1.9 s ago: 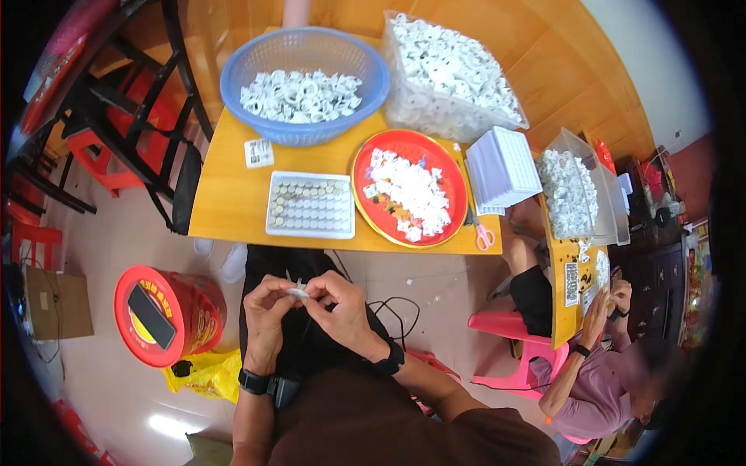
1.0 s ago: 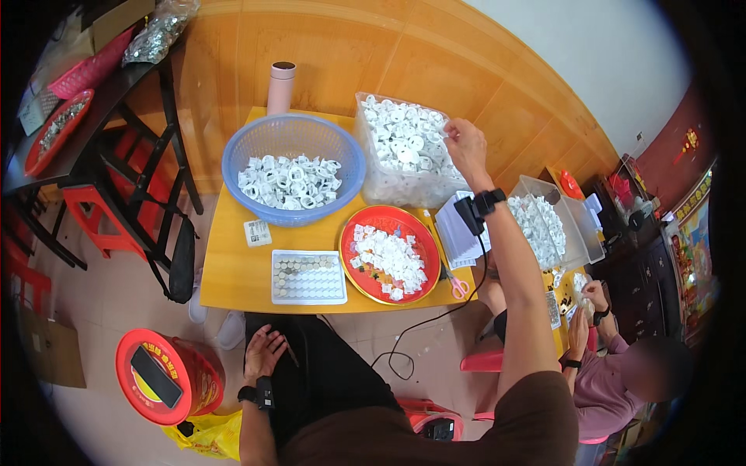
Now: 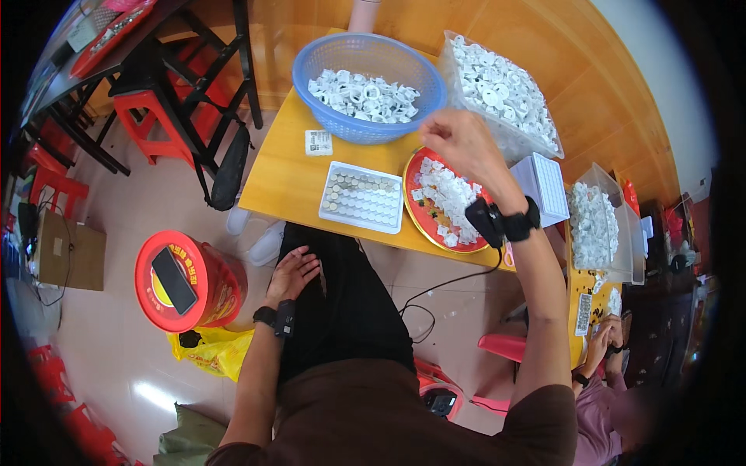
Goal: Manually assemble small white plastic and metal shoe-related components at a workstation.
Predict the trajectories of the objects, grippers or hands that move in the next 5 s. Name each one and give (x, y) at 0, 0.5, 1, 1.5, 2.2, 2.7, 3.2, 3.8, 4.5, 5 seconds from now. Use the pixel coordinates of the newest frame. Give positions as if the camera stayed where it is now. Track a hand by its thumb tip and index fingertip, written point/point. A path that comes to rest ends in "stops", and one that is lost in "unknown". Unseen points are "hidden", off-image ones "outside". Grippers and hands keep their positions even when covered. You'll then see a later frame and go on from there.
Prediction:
round white plastic LED module: hidden hidden (358, 111) (358, 117) (324, 264) (324, 253) (320, 257) (309, 261) (313, 265) (309, 260)
left hand: (298, 255)/(304, 247) (283, 258)/(291, 252) (283, 262)/(291, 256) (284, 273)/(295, 268) (312, 267)/(318, 249) (312, 252)/(322, 241) (307, 255)/(318, 245) (298, 258)/(308, 248) (304, 263)/(312, 252) (297, 259)/(307, 250)
right hand: (425, 138)/(427, 136) (361, 121)/(349, 100) (357, 127)/(350, 111) (363, 121)/(359, 105) (332, 262)/(333, 254) (353, 230)/(355, 226) (373, 190)/(373, 189) (319, 261)/(315, 256) (324, 265)/(321, 262) (333, 194)/(334, 191)

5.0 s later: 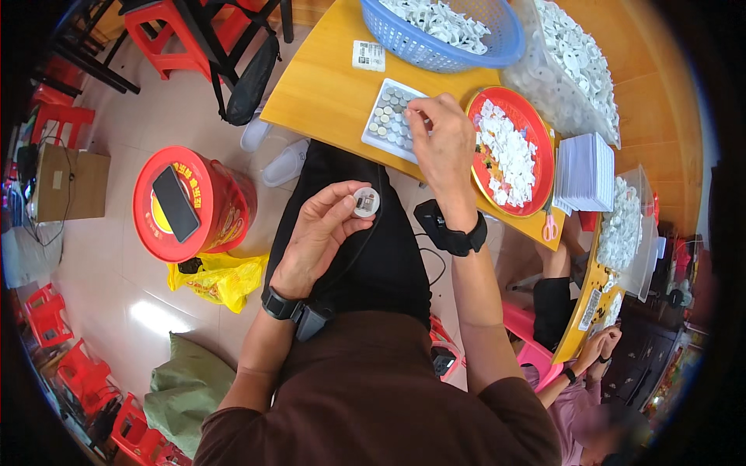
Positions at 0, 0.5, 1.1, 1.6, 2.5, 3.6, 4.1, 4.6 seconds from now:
round white plastic LED module: (366, 202) (362, 202) (358, 202) (369, 213) (384, 217) (392, 223) (420, 215) (436, 220)
silver button cell battery: hidden (405, 123) (372, 184) (369, 211) (384, 217) hidden hidden hidden
left hand: (350, 197)/(364, 185) (346, 198)/(360, 186) (344, 197)/(358, 186) (358, 210)/(369, 197) (374, 215)/(383, 204) (384, 221)/(391, 209) (413, 211)/(420, 203) (426, 215)/(434, 207)
right hand: (413, 116)/(414, 113) (414, 125)/(415, 122) (389, 180)/(386, 175) (381, 215)/(378, 211) (391, 217)/(393, 211) (397, 218)/(403, 210) (418, 213)/(427, 202) (522, 186)/(524, 181)

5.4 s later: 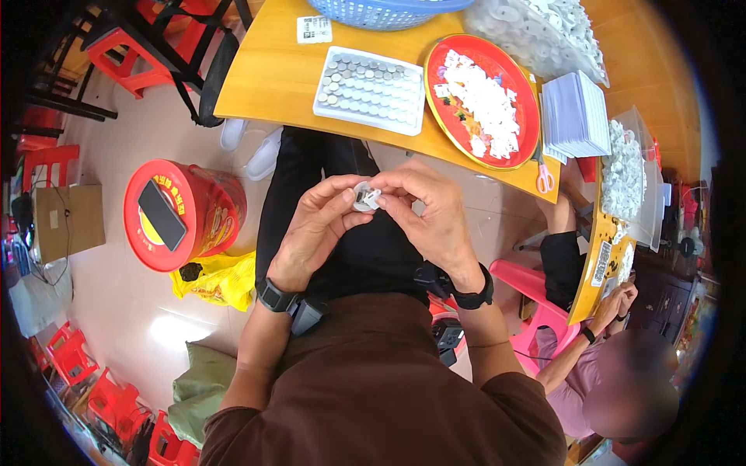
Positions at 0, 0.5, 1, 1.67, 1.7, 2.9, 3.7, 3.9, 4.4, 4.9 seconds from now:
round white plastic LED module: (365, 197) (352, 207) (348, 209) (346, 211) (346, 211) (365, 213) (349, 200) (350, 197) (370, 171) (569, 50)
small white plastic battery cover: (372, 198) (352, 210) (349, 209) hidden hidden hidden hidden hidden hidden hidden
left hand: (346, 191)/(361, 178) (338, 200)/(353, 188) (344, 203)/(352, 195) (347, 207)/(349, 204) (347, 207)/(349, 205) (355, 221)/(359, 205) (338, 208)/(343, 190) (341, 204)/(343, 189) (361, 177)/(360, 168) (284, 144)/(297, 141)
right hand: (386, 197)/(379, 184) (364, 206)/(357, 198) (364, 212)/(363, 196) (352, 212)/(353, 206) (351, 211)/(353, 206) (369, 212)/(366, 201) (355, 207)/(358, 195) (358, 205)/(362, 196) (379, 179)/(384, 170) (567, 53)/(571, 50)

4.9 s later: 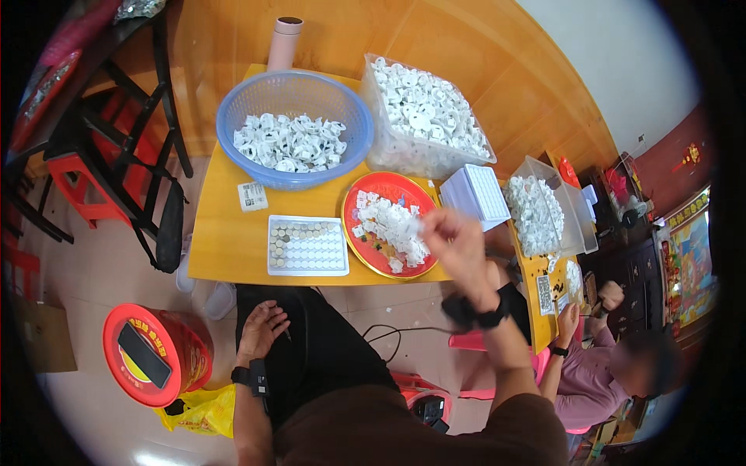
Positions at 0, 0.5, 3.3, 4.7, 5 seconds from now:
round white plastic LED module: (417, 227) (400, 108) hidden hidden hidden
right hand: (416, 230)/(419, 226) (412, 101)/(403, 102) outside outside outside

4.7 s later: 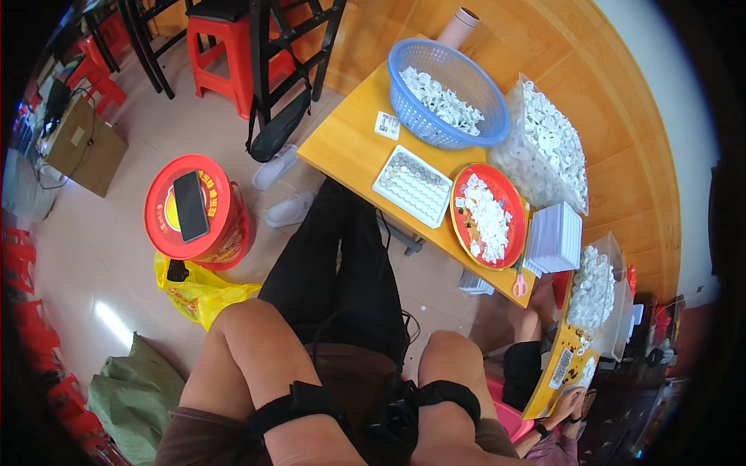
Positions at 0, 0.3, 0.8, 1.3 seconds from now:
left hand: (321, 346)/(346, 333) (364, 341)/(385, 317) (406, 271)/(417, 232) (361, 228)/(362, 222)
right hand: (320, 312)/(331, 259) (328, 321)/(338, 269) (342, 286)/(356, 230) (425, 199)/(429, 172)

